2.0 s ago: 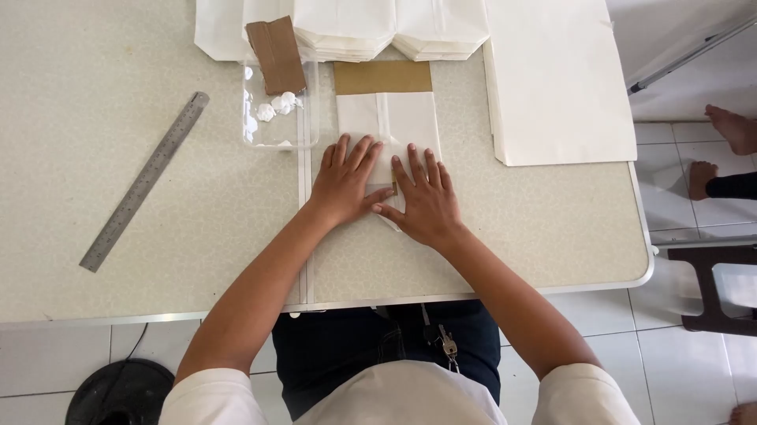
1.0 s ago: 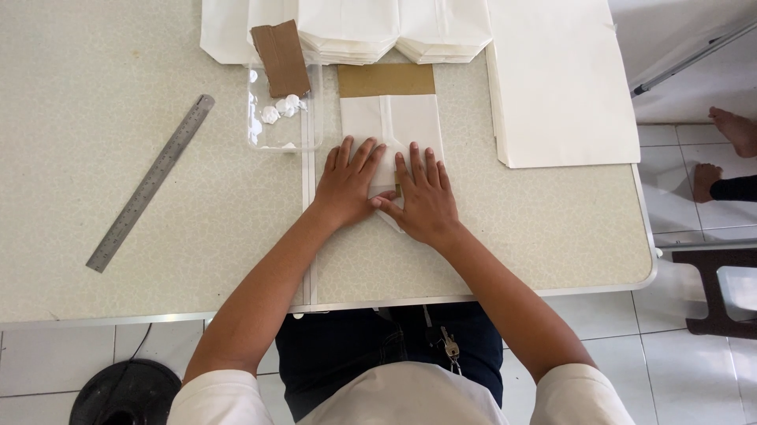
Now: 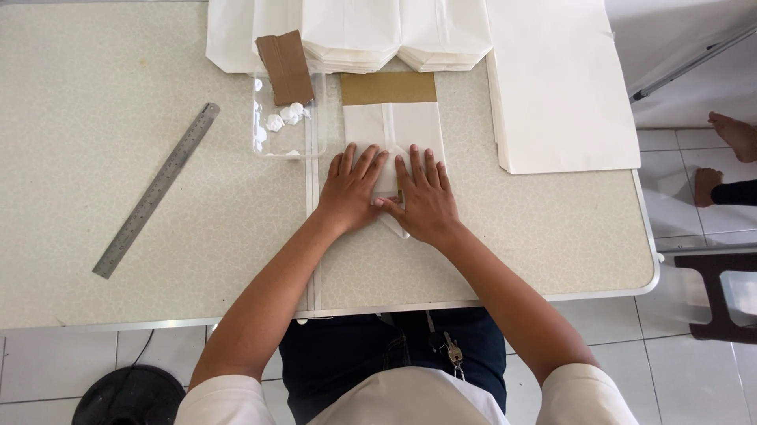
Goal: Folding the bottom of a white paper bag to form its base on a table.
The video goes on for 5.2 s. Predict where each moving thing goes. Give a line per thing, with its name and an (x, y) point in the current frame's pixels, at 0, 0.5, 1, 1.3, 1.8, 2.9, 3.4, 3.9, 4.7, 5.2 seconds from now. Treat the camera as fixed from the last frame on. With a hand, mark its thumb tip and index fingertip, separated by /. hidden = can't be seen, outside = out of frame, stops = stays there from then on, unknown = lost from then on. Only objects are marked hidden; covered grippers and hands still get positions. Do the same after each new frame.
left hand: (386, 204)/(386, 157) (394, 200)/(385, 157) (395, 201)/(385, 156) (397, 205)/(387, 161) (395, 208)/(388, 160) (395, 195)/(386, 151) stops
right hand: (375, 201)/(398, 159) (379, 194)/(396, 149) (382, 190)/(395, 146) (385, 191)/(396, 146) (385, 185)/(399, 140) (388, 180)/(399, 136) (384, 171)/(398, 130) (390, 166)/(401, 126) stops

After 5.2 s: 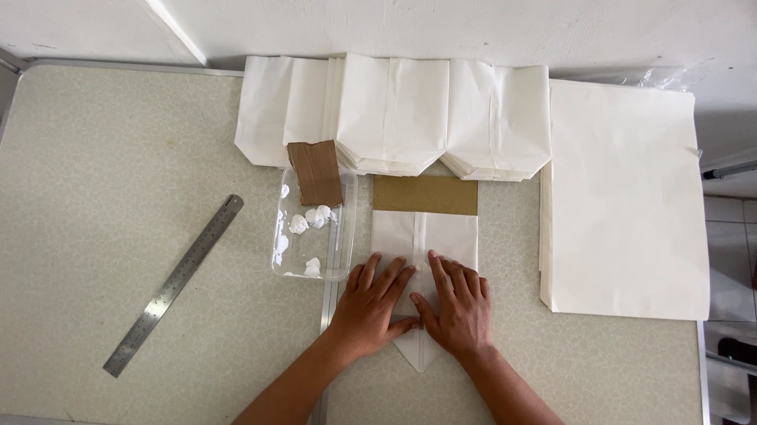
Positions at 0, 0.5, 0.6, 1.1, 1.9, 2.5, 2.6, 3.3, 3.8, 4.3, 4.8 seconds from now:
right hand: (413, 293)/(432, 254) (413, 293)/(432, 254) (413, 294)/(432, 254) (413, 293)/(432, 254) (413, 293)/(431, 254) (415, 300)/(430, 261) (416, 302)/(430, 263) (406, 331)/(430, 281) (402, 325)/(426, 275) (399, 315)/(425, 264) (404, 306)/(423, 261)

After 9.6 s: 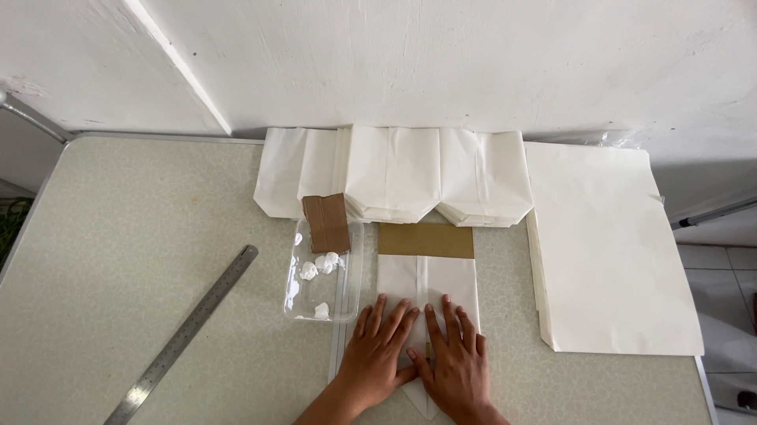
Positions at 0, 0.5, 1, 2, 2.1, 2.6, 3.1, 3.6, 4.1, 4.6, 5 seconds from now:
right hand: (411, 350)/(428, 307) (411, 350)/(428, 307) (411, 350)/(427, 307) (411, 350)/(428, 307) (411, 349)/(428, 307) (412, 348)/(428, 305) (412, 338)/(433, 298) (413, 357)/(431, 312) (427, 326)/(435, 302) (428, 320)/(429, 316) (433, 326)/(435, 320)

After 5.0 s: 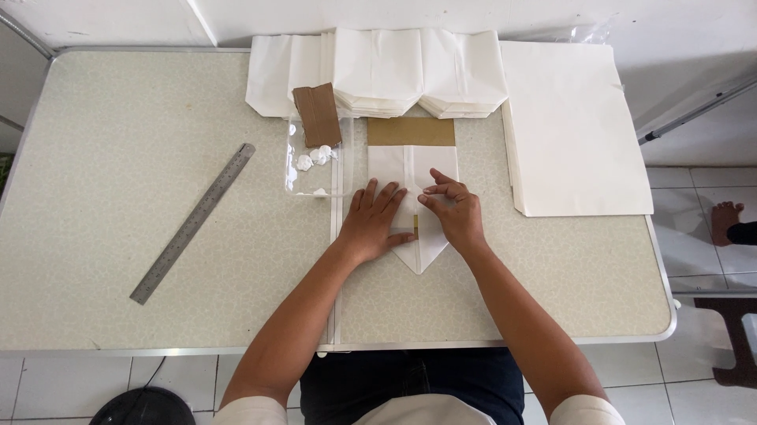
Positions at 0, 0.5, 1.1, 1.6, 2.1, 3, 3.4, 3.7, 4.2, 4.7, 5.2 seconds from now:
right hand: (421, 196)/(423, 193) (419, 199)/(421, 201) (423, 198)/(422, 198) (426, 192)/(428, 194) (446, 183)/(438, 180) (440, 186)/(439, 189) (428, 194)/(440, 193) (433, 195)/(454, 187) (438, 185)/(444, 189) (453, 177)/(439, 181) (441, 188)/(443, 189)

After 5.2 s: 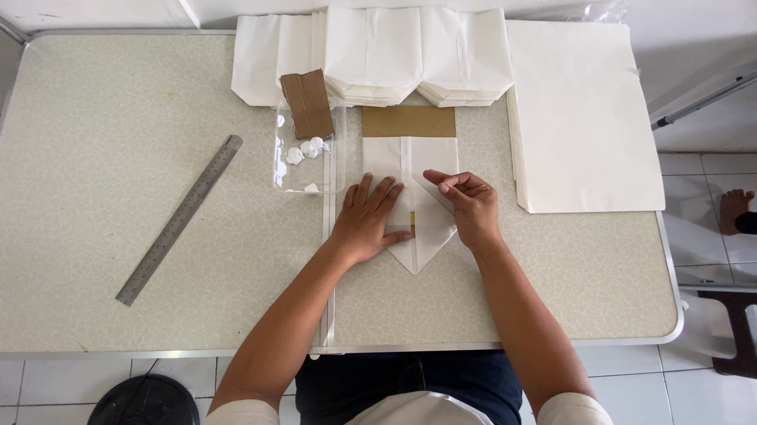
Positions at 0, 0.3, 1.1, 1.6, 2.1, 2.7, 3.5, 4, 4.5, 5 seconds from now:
right hand: (440, 183)/(442, 185) (441, 181)/(448, 184) (441, 186)/(443, 184) (443, 184)/(448, 177) (452, 179)/(454, 180) (451, 179)/(451, 180) (446, 184)/(443, 167) (458, 188)/(461, 153) (484, 171)/(496, 149) (477, 178)/(492, 146)

